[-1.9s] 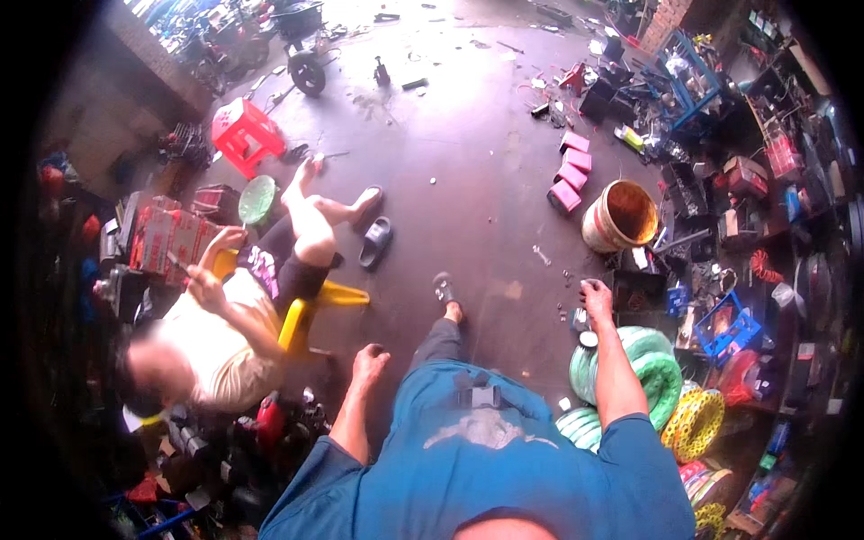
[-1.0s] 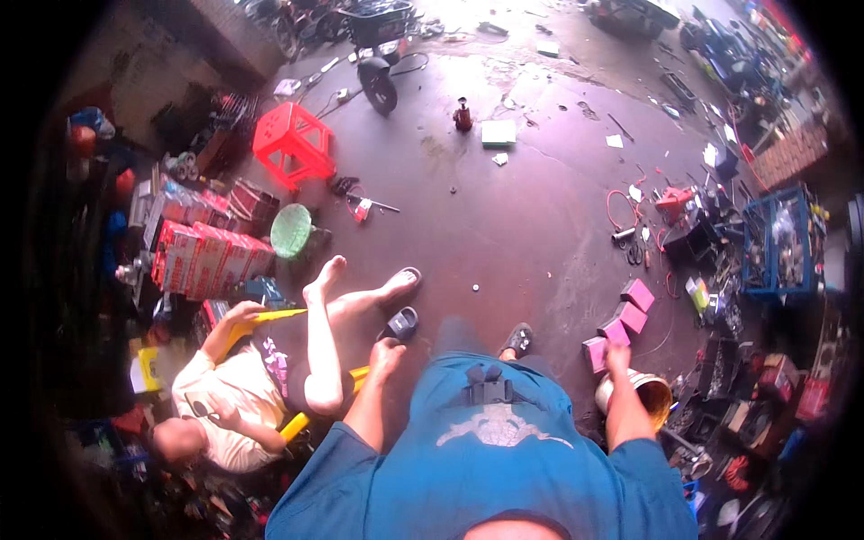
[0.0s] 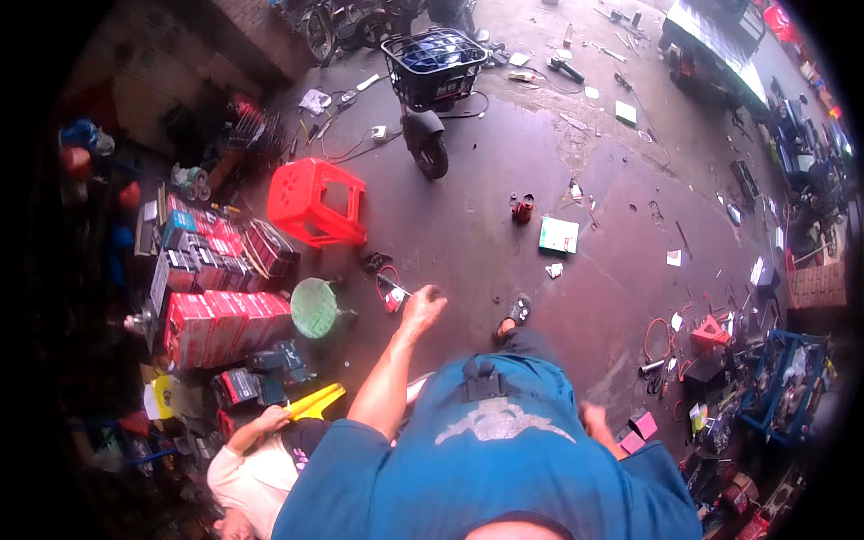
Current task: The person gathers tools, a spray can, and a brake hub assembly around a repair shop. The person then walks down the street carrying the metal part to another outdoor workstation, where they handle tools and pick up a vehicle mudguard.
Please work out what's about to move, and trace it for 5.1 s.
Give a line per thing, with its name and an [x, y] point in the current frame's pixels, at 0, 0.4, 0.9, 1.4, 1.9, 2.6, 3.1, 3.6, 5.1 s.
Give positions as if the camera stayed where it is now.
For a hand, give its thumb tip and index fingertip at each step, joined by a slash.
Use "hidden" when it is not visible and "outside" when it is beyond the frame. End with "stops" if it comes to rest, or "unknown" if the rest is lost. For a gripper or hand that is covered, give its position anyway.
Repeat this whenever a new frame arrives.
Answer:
red bottle jack: [522, 209] [522, 209] [522, 209] [522, 209] [522, 209] [522, 209] [522, 209] [522, 209] [667, 397]
left hand: [445, 300]/[439, 289] [397, 274]/[391, 270] [402, 167]/[402, 165] [420, 148]/[421, 147] [461, 164]/[461, 165] [595, 189]/[599, 190] [627, 266]/[625, 263] [676, 313]/[674, 309] [648, 368]/[645, 362]
right hand: [583, 400]/[580, 404] [603, 211]/[603, 215] [536, 310]/[535, 314] [539, 278]/[538, 282] [542, 330]/[540, 332] [490, 363]/[487, 360] [537, 443]/[532, 441] [528, 438]/[526, 434] [676, 398]/[680, 398]

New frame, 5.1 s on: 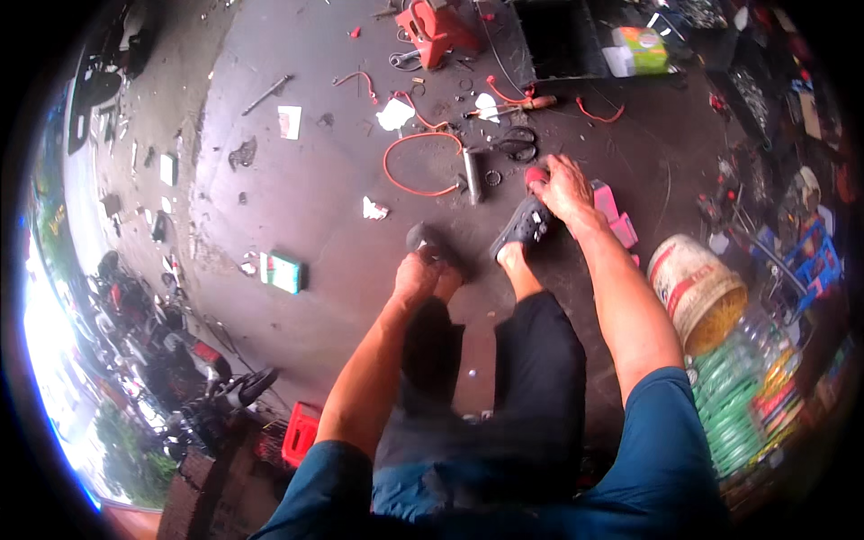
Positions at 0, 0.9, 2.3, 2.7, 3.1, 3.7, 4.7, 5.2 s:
short steel tube: [473, 175] [480, 168] [220, 308] [161, 270] [119, 283] hidden hidden hidden
black-handled scissors: [510, 142] [563, 108] [481, 44] [605, 105] [658, 56] outside outside hidden
red-handled screwdriver: [518, 105] [517, 118] [548, 23] [600, 79] [635, 8] outside outside outside
left hand: [440, 264]/[434, 253] [489, 194]/[474, 194] [282, 367]/[286, 351] [218, 343]/[226, 326] [148, 314]/[156, 312] [91, 92]/[103, 90] unknown
right hand: [539, 184]/[548, 159] [534, 115]/[533, 112] outside/[522, 11] [600, 37]/[595, 53] outside unknown

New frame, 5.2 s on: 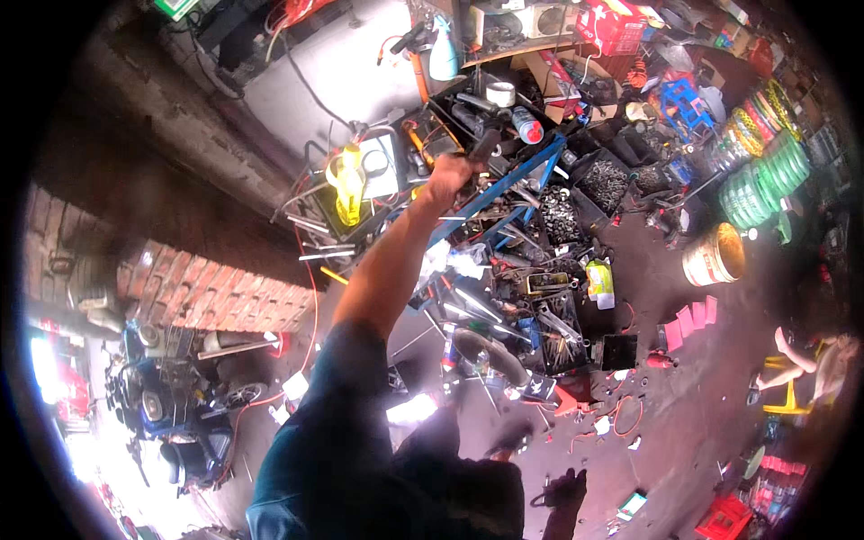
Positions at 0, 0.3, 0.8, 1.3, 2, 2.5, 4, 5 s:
black-handled scissors: [556, 493] [539, 500] [490, 415] [486, 432] [536, 439] hidden hidden hidden
red-handled screwdriver: [594, 422] [569, 413] [518, 393] [512, 420] hidden hidden hidden hidden
spray can with red cap: [527, 126] [527, 126] [527, 126] [527, 126] [527, 126] [527, 126] [618, 516] [700, 522]
left hand: [478, 177]/[489, 167] [482, 193]/[481, 186] [479, 424]/[482, 417] [464, 438]/[473, 427] [530, 424]/[529, 416] [529, 166]/[508, 131] outside/[670, 535] outside/[738, 529]
right hand: [590, 471]/[574, 478] [573, 479]/[559, 481] [516, 394]/[507, 396] [495, 429]/[494, 423] [539, 511]/[536, 511] outside [624, 534]/[646, 524] [710, 533]/[716, 526]

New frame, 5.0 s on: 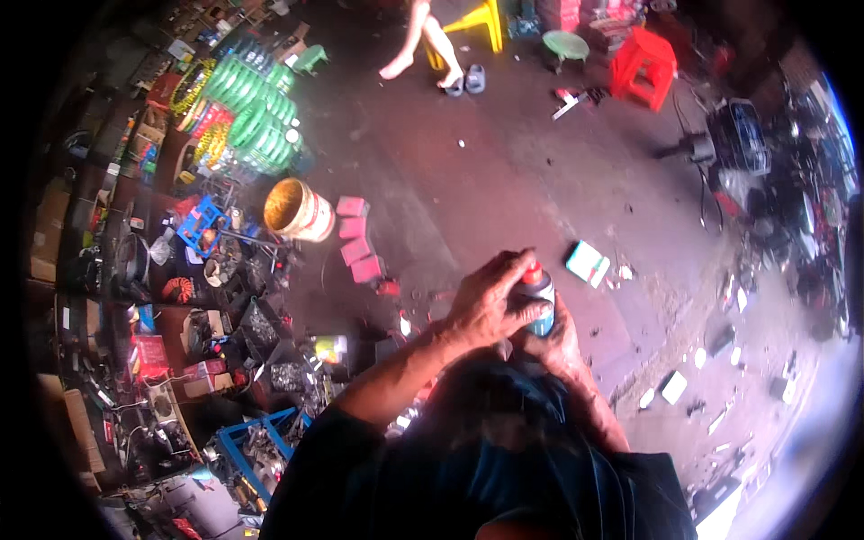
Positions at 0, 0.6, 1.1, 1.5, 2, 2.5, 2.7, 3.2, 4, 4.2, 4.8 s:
spray can with red cap: [535, 297] [495, 183] [398, 167] [339, 179] [300, 208] [285, 98] [292, 81] [292, 73] [300, 11] [303, 7] outside
left hand: [544, 310]/[533, 253] [497, 133]/[473, 114] [375, 104]/[355, 98] [321, 119]/[312, 119] [276, 146]/[272, 152] [273, 47]/[275, 49] [276, 36]/[276, 36] [284, 32]/[280, 34] outside outside outside
right hand: [517, 335]/[531, 287] [508, 156]/[489, 129] [437, 113]/[440, 105] [506, 141]/[506, 143] [390, 46]/[390, 47] [401, 69]/[399, 70] [399, 56]/[397, 58] [347, 4]/[348, 5] outside outside outside

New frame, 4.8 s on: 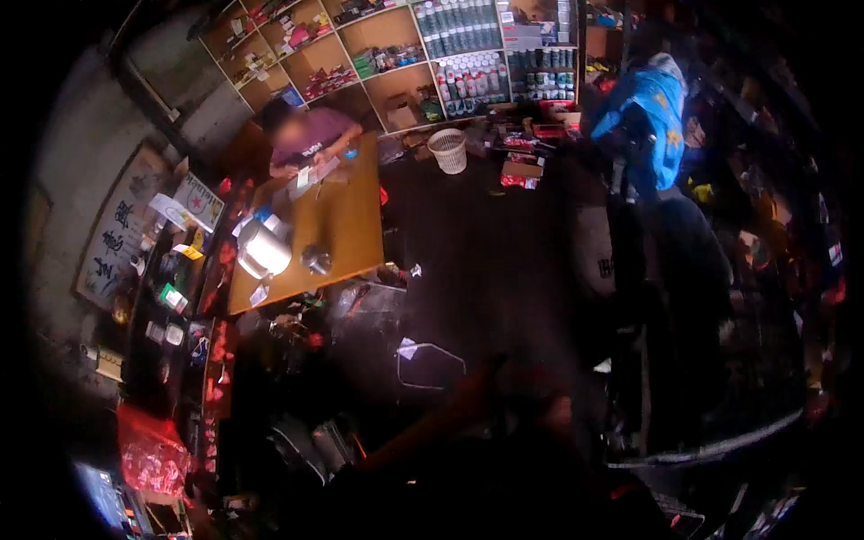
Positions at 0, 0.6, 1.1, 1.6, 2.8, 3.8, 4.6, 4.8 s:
spray can with red cap: [560, 359] [547, 196] [504, 140] [481, 91] hidden hidden hidden hidden
spray can with white cap: hidden hidden hidden hidden hidden [389, 234] [402, 342] [405, 364]
left hand: [515, 397]/[505, 357] [417, 291]/[407, 288] [409, 194]/[404, 192] [406, 163]/[398, 165] [447, 137]/[446, 150] [493, 249]/[503, 265] [526, 427]/[536, 436] [531, 470]/[543, 476]
right hand: [527, 394]/[541, 372] [539, 219]/[549, 204] [491, 157]/[500, 148] [473, 101]/[481, 94] [440, 110]/[439, 112] [394, 229]/[388, 235] [417, 320]/[414, 319] [412, 368]/[410, 363]

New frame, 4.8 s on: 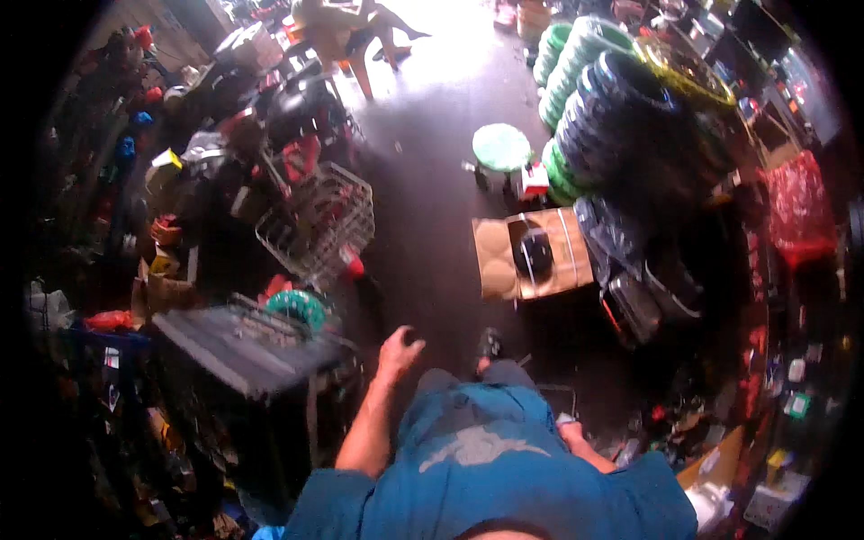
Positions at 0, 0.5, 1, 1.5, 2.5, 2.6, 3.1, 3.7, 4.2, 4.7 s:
spray can with white cap: [564, 423] [557, 219] [503, 114] [456, 44] [520, 19] [518, 16] [514, 15] outside stops
left hand: [423, 344]/[412, 330] [402, 244]/[397, 242] [407, 170]/[400, 175] [386, 91]/[380, 97] [440, 1]/[435, 7] [438, 3]/[433, 8] outside outside outside outside
right hand: [557, 420]/[559, 423] [546, 219]/[550, 219] [539, 205]/[545, 205] [451, 44]/[455, 45] [518, 22]/[522, 24] [515, 16]/[519, 18] [510, 15]/[513, 18] outside outside outside

